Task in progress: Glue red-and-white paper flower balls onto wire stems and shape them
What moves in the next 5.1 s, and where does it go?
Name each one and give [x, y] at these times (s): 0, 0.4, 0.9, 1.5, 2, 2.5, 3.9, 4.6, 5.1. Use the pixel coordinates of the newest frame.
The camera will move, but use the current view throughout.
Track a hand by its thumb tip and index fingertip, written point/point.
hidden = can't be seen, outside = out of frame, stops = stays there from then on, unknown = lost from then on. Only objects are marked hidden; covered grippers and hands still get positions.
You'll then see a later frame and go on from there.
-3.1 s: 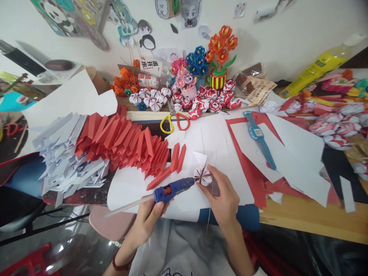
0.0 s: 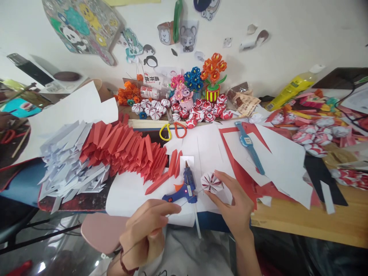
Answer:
blue hot glue gun: [187, 188] [187, 188] [187, 188] [187, 188] [188, 187] hidden hidden [174, 193] [174, 193]
right hand: [211, 189]/[216, 175] [211, 188]/[214, 176] [206, 188]/[210, 175] [203, 190]/[209, 176] [210, 187]/[218, 172] [204, 184]/[210, 169] [204, 192]/[208, 176] stops

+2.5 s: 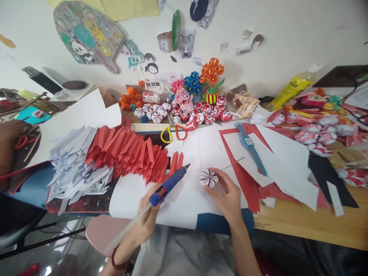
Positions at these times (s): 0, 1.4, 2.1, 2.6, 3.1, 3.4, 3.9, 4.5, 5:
blue hot glue gun: hidden hidden [176, 194] [175, 194] [175, 195] [174, 195] [177, 204] [184, 213] [183, 212]
red-and-white paper flower ball on wire stem: [208, 178] [208, 185] stops
right hand: [205, 185]/[211, 170] [204, 193]/[208, 177] [204, 194]/[208, 177] [204, 193]/[208, 176] [204, 193]/[207, 177] [204, 192]/[208, 176] [206, 189]/[212, 177] stops

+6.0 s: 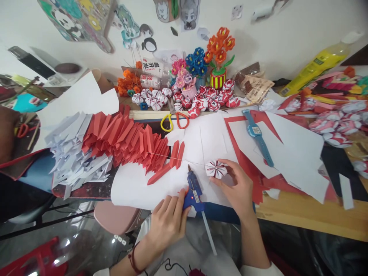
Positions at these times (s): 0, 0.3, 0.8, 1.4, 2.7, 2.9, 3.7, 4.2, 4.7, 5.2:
blue hot glue gun: [194, 192] [195, 181] [195, 179] [194, 183] stops
red-and-white paper flower ball on wire stem: [216, 169] [216, 163] [213, 164] [215, 165] [226, 153] [225, 154] [225, 154] [225, 156] [225, 155] [220, 153]
left hand: [187, 206]/[185, 189] [189, 194]/[187, 178] [186, 189]/[184, 176] [179, 158]/[183, 160] [237, 139]/[231, 144] [233, 139]/[228, 143] [236, 138]/[228, 142] [237, 138]/[228, 143] [238, 138]/[228, 143] [230, 136]/[225, 141]
right hand: [211, 175]/[219, 161] [212, 170]/[219, 156] [209, 169]/[216, 156] [210, 172]/[217, 158] [215, 158]/[223, 145] [216, 158]/[224, 146] [217, 159]/[225, 146] [218, 161]/[226, 146] [256, 141]/[256, 126] [230, 145]/[241, 119]

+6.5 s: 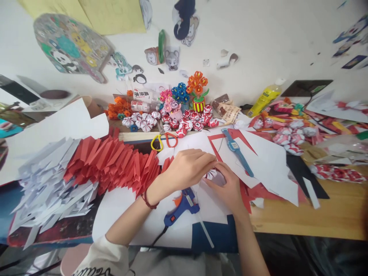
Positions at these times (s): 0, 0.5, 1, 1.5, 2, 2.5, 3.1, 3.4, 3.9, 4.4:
red-and-white paper flower ball on wire stem: [211, 173] [203, 175] hidden hidden hidden [161, 142] [179, 115] stops
left hand: [217, 164]/[213, 165] [201, 177]/[200, 176] [170, 176]/[171, 181] [164, 183]/[165, 188] [145, 161]/[149, 166] [143, 130]/[141, 123] [144, 114]/[149, 126] unknown
right hand: [206, 177]/[209, 164] [193, 174]/[198, 157] [179, 171]/[179, 155] [178, 168]/[177, 154] [167, 165]/[165, 148] [165, 149]/[164, 125] [176, 126]/[180, 99] [176, 127]/[179, 100] [175, 129]/[178, 101] [177, 126]/[180, 99]

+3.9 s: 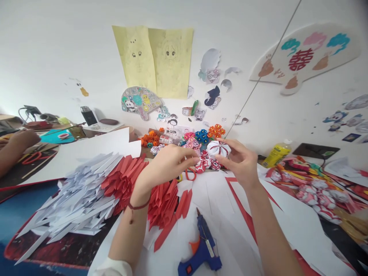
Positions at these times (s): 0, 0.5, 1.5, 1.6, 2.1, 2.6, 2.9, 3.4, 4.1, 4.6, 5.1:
red-and-white paper flower ball on wire stem: [219, 150] [220, 149] [224, 146] [225, 146] [223, 147] [225, 146] [222, 148] [202, 157] hidden hidden [192, 170]
left hand: [201, 158]/[199, 164] [221, 158]/[210, 168] [196, 140]/[192, 164] [205, 152]/[200, 163] [215, 156]/[215, 158] [155, 119]/[161, 125] [156, 121]/[162, 142] [214, 151]/[214, 140] [193, 160]/[203, 166] [190, 158]/[200, 161] [192, 151]/[193, 156]
right hand: [214, 157]/[219, 140] [216, 155]/[222, 138] [219, 154]/[225, 137] [220, 153]/[226, 137] [219, 154]/[224, 137] [222, 152]/[226, 137] [218, 153]/[223, 138] [198, 164]/[200, 148] [193, 179]/[192, 158] [191, 180]/[191, 160] [190, 176]/[191, 159]

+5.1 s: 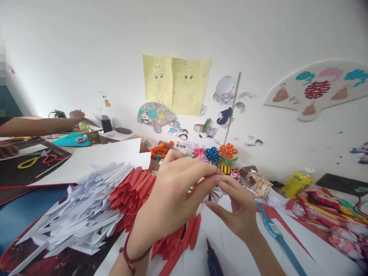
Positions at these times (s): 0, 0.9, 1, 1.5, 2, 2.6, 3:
red-and-white paper flower ball on wire stem: [213, 195] [224, 211] hidden hidden hidden hidden hidden
left hand: [218, 176]/[219, 181] [232, 189]/[230, 195] [233, 190]/[231, 196] [232, 193]/[231, 201] [231, 193]/[233, 202] [235, 197]/[233, 200] [231, 196]/[233, 205]
right hand: [206, 200]/[210, 181] [212, 214]/[216, 192] [212, 214]/[216, 192] [213, 218]/[219, 195] stops

